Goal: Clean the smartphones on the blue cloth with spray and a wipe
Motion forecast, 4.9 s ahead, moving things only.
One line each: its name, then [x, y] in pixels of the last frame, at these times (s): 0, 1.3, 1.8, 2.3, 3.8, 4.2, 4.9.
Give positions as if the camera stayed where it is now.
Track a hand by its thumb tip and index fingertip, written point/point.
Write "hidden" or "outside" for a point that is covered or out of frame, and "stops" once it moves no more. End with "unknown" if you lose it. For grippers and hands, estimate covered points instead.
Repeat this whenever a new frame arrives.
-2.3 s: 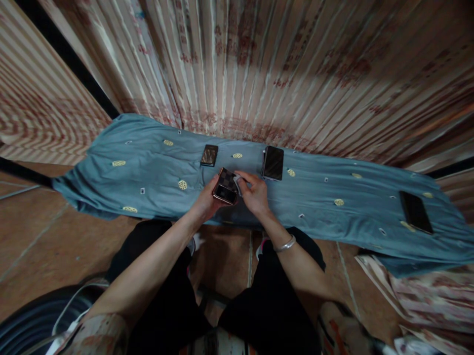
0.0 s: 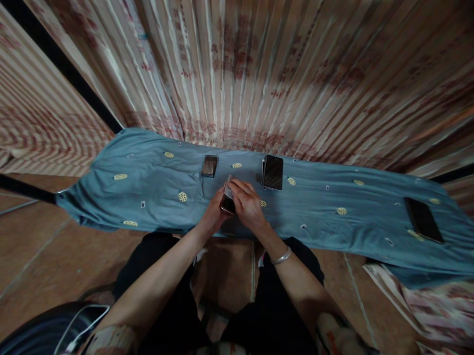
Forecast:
brown checkered flip phone: [227, 202] [225, 193] [224, 190] hidden [227, 195] stops
thin white wipe: [228, 188] [239, 193] [237, 191] [234, 193] [241, 194] [240, 196] [231, 190]
left hand: [225, 186]/[233, 187] [225, 187]/[217, 182] [233, 198]/[222, 183] unknown
right hand: [233, 193]/[222, 183] [237, 187]/[240, 182] [236, 188]/[237, 181] [233, 188]/[231, 180] [241, 183]/[229, 183] [240, 184]/[230, 184] [232, 191]/[227, 180]

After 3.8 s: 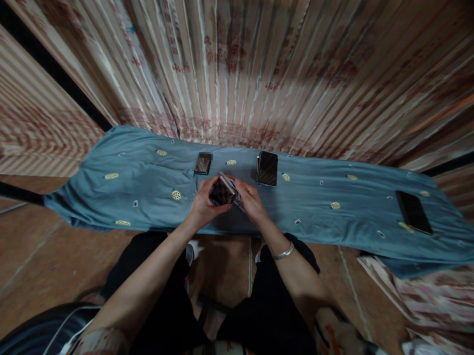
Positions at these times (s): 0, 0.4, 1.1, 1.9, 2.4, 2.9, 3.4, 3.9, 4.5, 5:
brown checkered flip phone: [221, 192] [217, 190] [220, 190] [217, 188] [218, 187] [219, 190] [219, 190] [213, 184] [211, 182] [210, 182]
thin white wipe: [234, 191] [233, 193] [224, 188] [220, 188] [225, 185] [224, 187] [223, 187] [216, 191] stops
left hand: [229, 205]/[221, 178] [228, 201]/[217, 178] [224, 188]/[223, 184] [218, 183]/[221, 189] [217, 182]/[221, 186] [221, 185]/[223, 189] [221, 185]/[226, 188] [214, 179]/[218, 183] [208, 173]/[213, 181] [208, 173]/[214, 180]
right hand: [234, 180]/[222, 180] [233, 182]/[224, 182] [225, 189]/[220, 177] [223, 193]/[214, 180] [227, 191]/[219, 177] [226, 192]/[217, 177] [226, 192]/[217, 177] [218, 197]/[210, 186] stops

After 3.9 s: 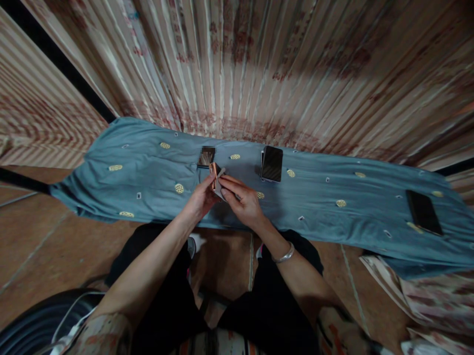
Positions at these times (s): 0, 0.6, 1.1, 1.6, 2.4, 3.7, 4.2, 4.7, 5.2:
brown checkered flip phone: [216, 177] [213, 176] [213, 176] [215, 175] [209, 172] [210, 188] [202, 182] [201, 186] [208, 192]
thin white wipe: [219, 184] [222, 187] [220, 186] [220, 188] [221, 186] [228, 192] [218, 203] [227, 191] [211, 188]
left hand: [217, 172]/[221, 177] [211, 166]/[216, 174] [211, 166]/[217, 173] [218, 170]/[220, 177] [202, 161]/[211, 169] [198, 179]/[210, 180] [189, 175]/[201, 172] [188, 178]/[204, 174] [203, 184]/[215, 183]
right hand: [221, 191]/[213, 180] [221, 192]/[214, 184] [221, 191]/[214, 180] [219, 191]/[215, 178] [219, 190]/[214, 180] [226, 187]/[222, 181] [218, 197]/[214, 187] [231, 186]/[225, 181] [217, 201]/[202, 189]

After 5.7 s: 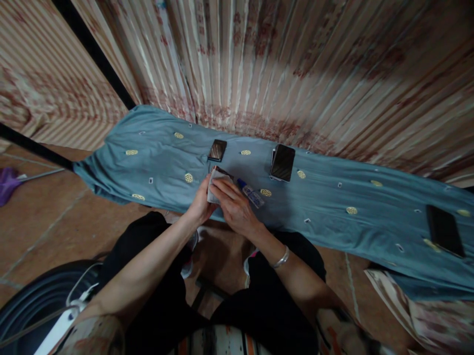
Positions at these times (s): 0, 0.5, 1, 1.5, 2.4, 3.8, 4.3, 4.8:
thin white wipe: [215, 186] [225, 179] [223, 179] [224, 180] [228, 176] hidden [224, 181] [226, 181]
left hand: [213, 174]/[221, 172] [214, 174]/[226, 171] [214, 174]/[225, 172] [216, 175]/[226, 172] [207, 171]/[220, 167] [205, 166]/[218, 162] stops
right hand: [221, 199]/[205, 186] [231, 190]/[220, 172] [230, 190]/[218, 172] [229, 189]/[219, 170] [229, 188]/[224, 171] unknown

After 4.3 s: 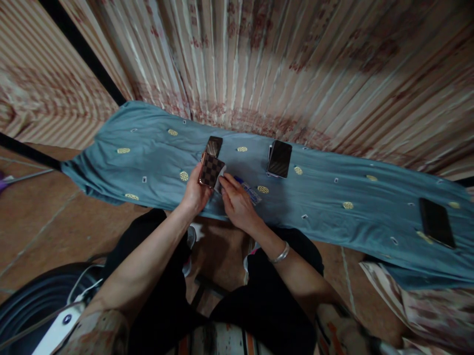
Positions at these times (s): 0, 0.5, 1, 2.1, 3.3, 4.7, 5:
brown checkered flip phone: [211, 172] [213, 171] [217, 173] [222, 170] [216, 174] [213, 183] [210, 180]
left hand: [200, 161]/[211, 157] [203, 162]/[212, 158] [209, 165]/[219, 161] [213, 171]/[221, 166] [209, 165]/[221, 165] [206, 170]/[220, 166] [208, 171]/[218, 173]
right hand: [221, 190]/[214, 177] [223, 194]/[215, 180] [228, 190]/[219, 175] [216, 187]/[208, 181] [227, 181]/[218, 177] [219, 195]/[210, 174] [218, 199]/[207, 180]

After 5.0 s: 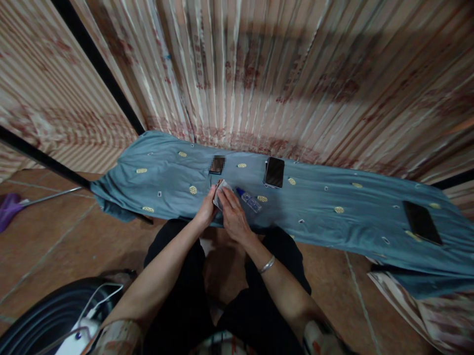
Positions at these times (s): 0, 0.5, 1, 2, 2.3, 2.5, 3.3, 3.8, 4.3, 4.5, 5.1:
brown checkered flip phone: [217, 191] [222, 194] [226, 195] [219, 196] [220, 197] [217, 194] [218, 194] [217, 191] [214, 188] stops
thin white wipe: [220, 191] [229, 189] [232, 189] [225, 186] [226, 184] [222, 186] [224, 184] [225, 188] [221, 194] [219, 200] [214, 198]
left hand: [215, 184]/[224, 185] [219, 184]/[226, 183] [225, 186]/[232, 186] [219, 186]/[223, 189] [219, 186]/[224, 189] [217, 185]/[222, 187] [218, 184]/[223, 183] [212, 181]/[218, 182] [205, 181]/[214, 183] stops
right hand: [224, 207]/[215, 191] [231, 202]/[225, 184] [236, 201]/[231, 183] [223, 202]/[218, 186] [224, 201]/[219, 184] [221, 204]/[215, 186] [223, 199]/[220, 181] [225, 198]/[224, 181] [222, 203]/[216, 190] [221, 201]/[215, 193] [216, 200]/[211, 194]

